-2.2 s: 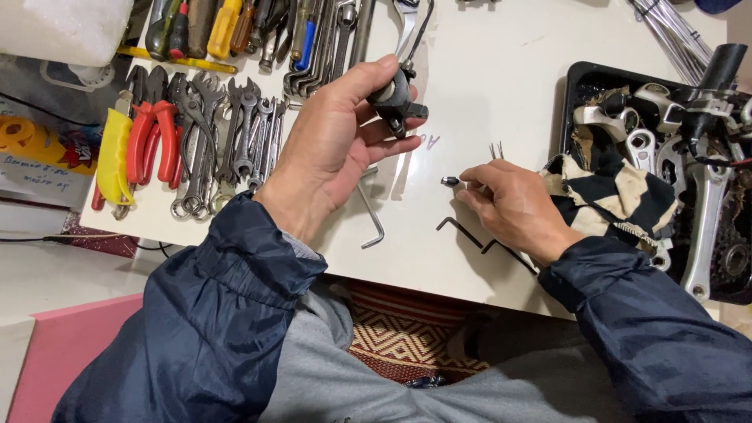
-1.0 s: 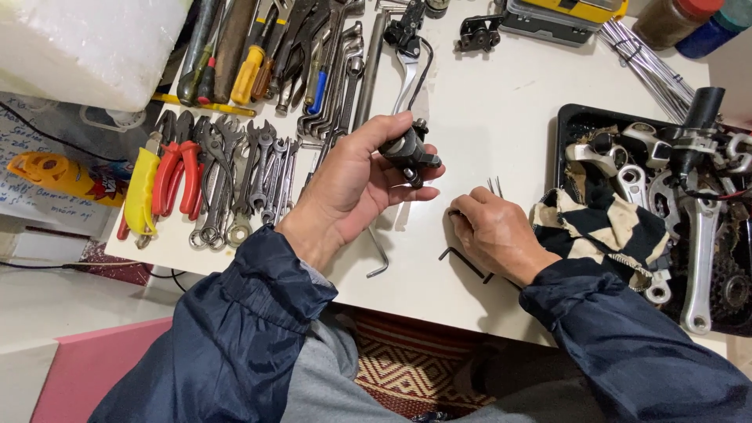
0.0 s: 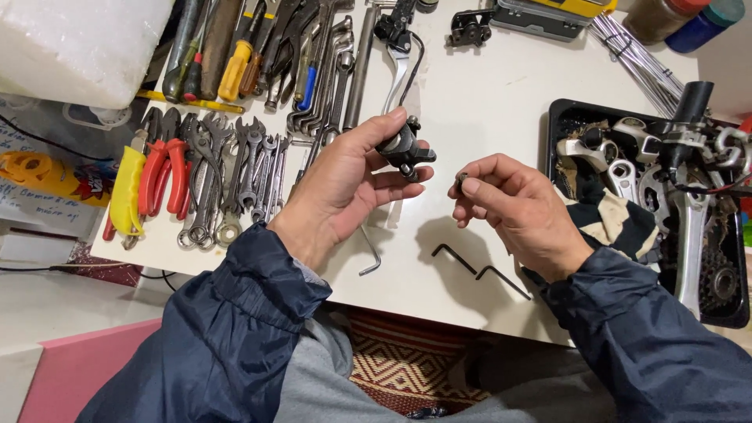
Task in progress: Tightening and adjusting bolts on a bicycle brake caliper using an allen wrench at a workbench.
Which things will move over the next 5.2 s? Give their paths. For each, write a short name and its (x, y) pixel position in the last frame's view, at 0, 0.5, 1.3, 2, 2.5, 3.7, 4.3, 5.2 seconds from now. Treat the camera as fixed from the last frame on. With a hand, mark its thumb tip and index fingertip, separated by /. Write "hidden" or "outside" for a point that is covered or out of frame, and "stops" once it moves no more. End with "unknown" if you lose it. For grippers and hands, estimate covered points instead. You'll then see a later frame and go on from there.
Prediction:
black brake caliper: (404, 147) (415, 161) (413, 170) (413, 170) (425, 173) (442, 189) stops
small black adjuster barrel: (459, 183) (464, 185) (463, 195) (470, 185) (473, 186) (463, 190) (453, 199) (451, 199)
left hand: (403, 113)/(411, 127) (421, 124)/(427, 147) (416, 139)/(426, 154) (460, 193)/(439, 166) (469, 194)/(450, 166) (464, 155)/(459, 173) (463, 159)/(462, 178) (454, 162)/(461, 181)
right hand: (466, 183)/(461, 180) (472, 187)/(465, 182) (464, 192)/(463, 189) (482, 179)/(480, 175) (480, 181)/(480, 175) (478, 190)/(469, 180) (471, 202)/(461, 187) (466, 204)/(460, 189)

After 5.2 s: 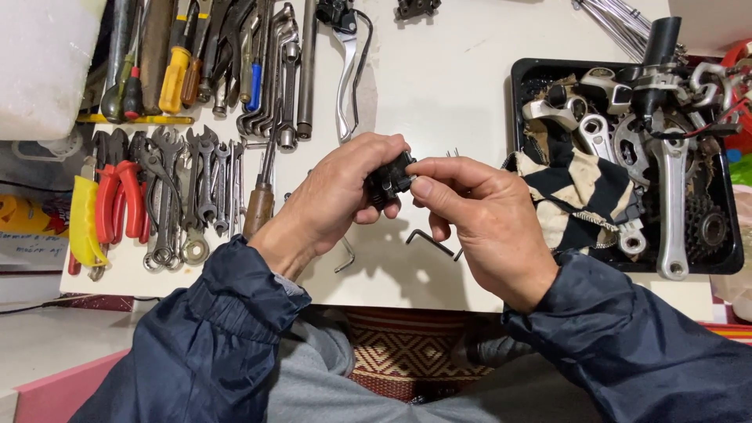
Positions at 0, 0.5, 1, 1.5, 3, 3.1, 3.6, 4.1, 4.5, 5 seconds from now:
black brake caliper: (389, 179) (386, 180) (386, 157) (387, 159) (357, 164) (362, 166) (371, 186) (371, 192) (371, 193) (362, 203)
small black adjuster barrel: (402, 183) (399, 182) hidden hidden (386, 214) (388, 213) (418, 180) (411, 184) (410, 185) (403, 177)
small silver adjuster screw: (410, 179) (406, 176) hidden hidden (381, 239) stops
left hand: (396, 144)/(408, 163) (402, 136)/(408, 152) (410, 169)/(412, 140) (404, 176)/(414, 147) (364, 187)/(362, 157) (366, 188)/(364, 156) (371, 206)/(372, 172) (365, 213)/(374, 171) (365, 217)/(372, 178) (394, 168)/(398, 163)
right hand: (416, 186)/(410, 171) (416, 180)/(410, 168) (418, 177)/(413, 173) (418, 180)/(416, 170) (394, 222)/(381, 209) (393, 219)/(382, 207) (418, 195)/(416, 180) (418, 194)/(405, 180) (417, 195)/(403, 180) (406, 182)/(396, 166)

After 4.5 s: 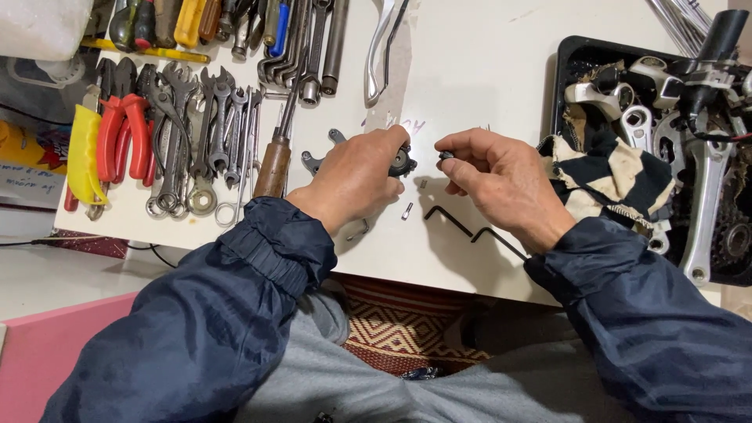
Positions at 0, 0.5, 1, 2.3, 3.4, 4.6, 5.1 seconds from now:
black brake caliper: (401, 161) (394, 169) (385, 181) (385, 181) hidden hidden hidden
small black adjuster barrel: (445, 156) (446, 145) hidden (421, 119) (443, 140) (436, 133) (432, 129)
small silver adjuster screw: (407, 210) (407, 210) (407, 210) (407, 210) (407, 210) (407, 211) (427, 182)
tiny metal spring: (423, 183) (423, 183) (423, 183) (447, 136) hidden hidden hidden
left hand: (390, 186)/(402, 145) (440, 134)/(439, 130) (427, 127)/(430, 113) (411, 113)/(424, 112) (436, 137)/(447, 133) (425, 126)/(440, 120) (423, 119)/(439, 122)
right hand: (452, 168)/(439, 150) (448, 152)/(439, 132) (443, 161)/(449, 121) (450, 143)/(448, 140) (446, 146)/(452, 148) (416, 200)/(412, 201) (440, 178)/(424, 169)

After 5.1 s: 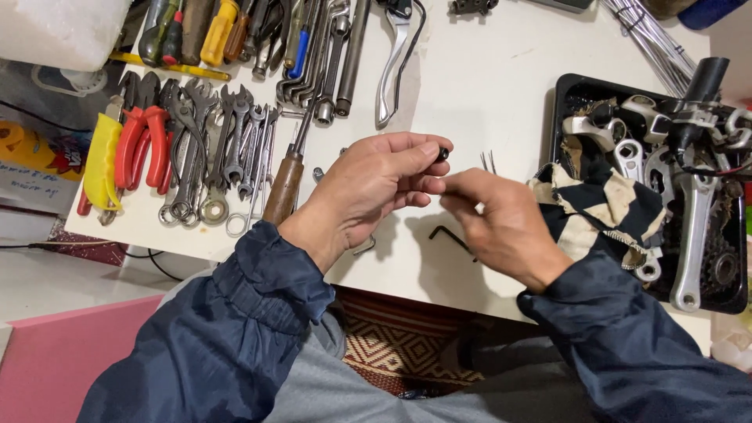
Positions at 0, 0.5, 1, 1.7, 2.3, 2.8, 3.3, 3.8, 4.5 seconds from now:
small black adjuster barrel: (442, 154) (447, 158) (454, 163) (462, 172) (471, 183) (465, 183) (468, 186) (463, 188) (469, 182)
small silver adjuster screw: (433, 204) (473, 158) (464, 164) (469, 172) hidden hidden hidden hidden hidden
left hand: (434, 145)/(447, 148) (441, 152)/(457, 150) (450, 160)/(461, 156) (460, 168)/(459, 161) (469, 180)/(467, 174) (460, 174)/(462, 179) (460, 180)/(468, 181) (454, 179)/(462, 185) (457, 180)/(465, 178)
right hand: (446, 199)/(431, 190) (476, 167)/(484, 150) (462, 179)/(469, 158) (460, 187)/(476, 173) (468, 198)/(471, 178) (467, 200)/(461, 168) (472, 200)/(469, 179) (470, 203)/(464, 181) (479, 192)/(472, 174)

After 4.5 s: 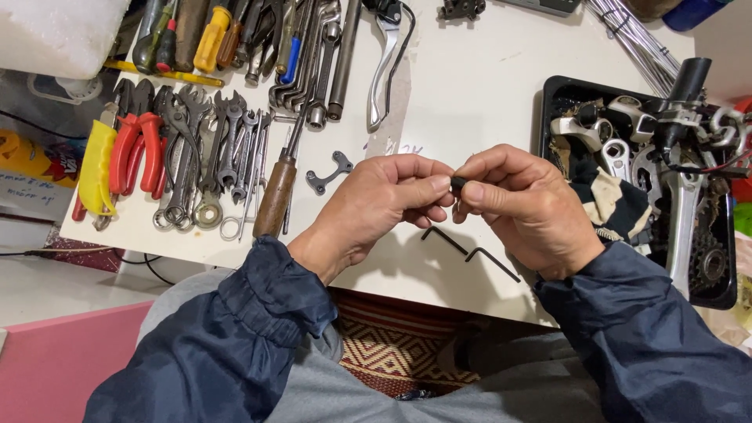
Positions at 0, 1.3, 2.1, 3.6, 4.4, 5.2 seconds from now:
black brake caliper: hidden hidden (396, 184) (413, 174) (418, 183) (425, 174)
small black adjuster barrel: (458, 184) (450, 174) (448, 175) (434, 186) hidden hidden
left hand: (447, 183)/(455, 180) (443, 175)/(440, 172) (398, 211)/(392, 158) (414, 136)/(429, 153) (429, 145)/(443, 153) (429, 166)/(440, 139)
right hand: (468, 194)/(462, 177) (459, 181)/(457, 169) (457, 176)/(452, 172) (445, 190)/(439, 181) (447, 184)/(439, 178) (448, 185)/(441, 177)

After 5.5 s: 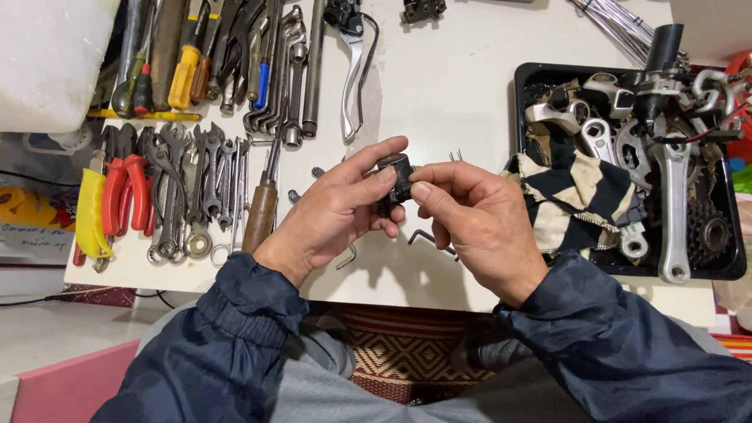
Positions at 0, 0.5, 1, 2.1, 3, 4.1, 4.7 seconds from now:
left hand: (395, 173)/(408, 142) (395, 175)/(406, 140) (401, 178)/(406, 135) (401, 185)/(401, 137) stops
right hand: (417, 187)/(409, 183) (416, 188)/(412, 187) (417, 184)/(423, 202) (421, 186)/(407, 203) (415, 195)/(405, 185) (420, 194)/(414, 191) (418, 181)/(415, 210)

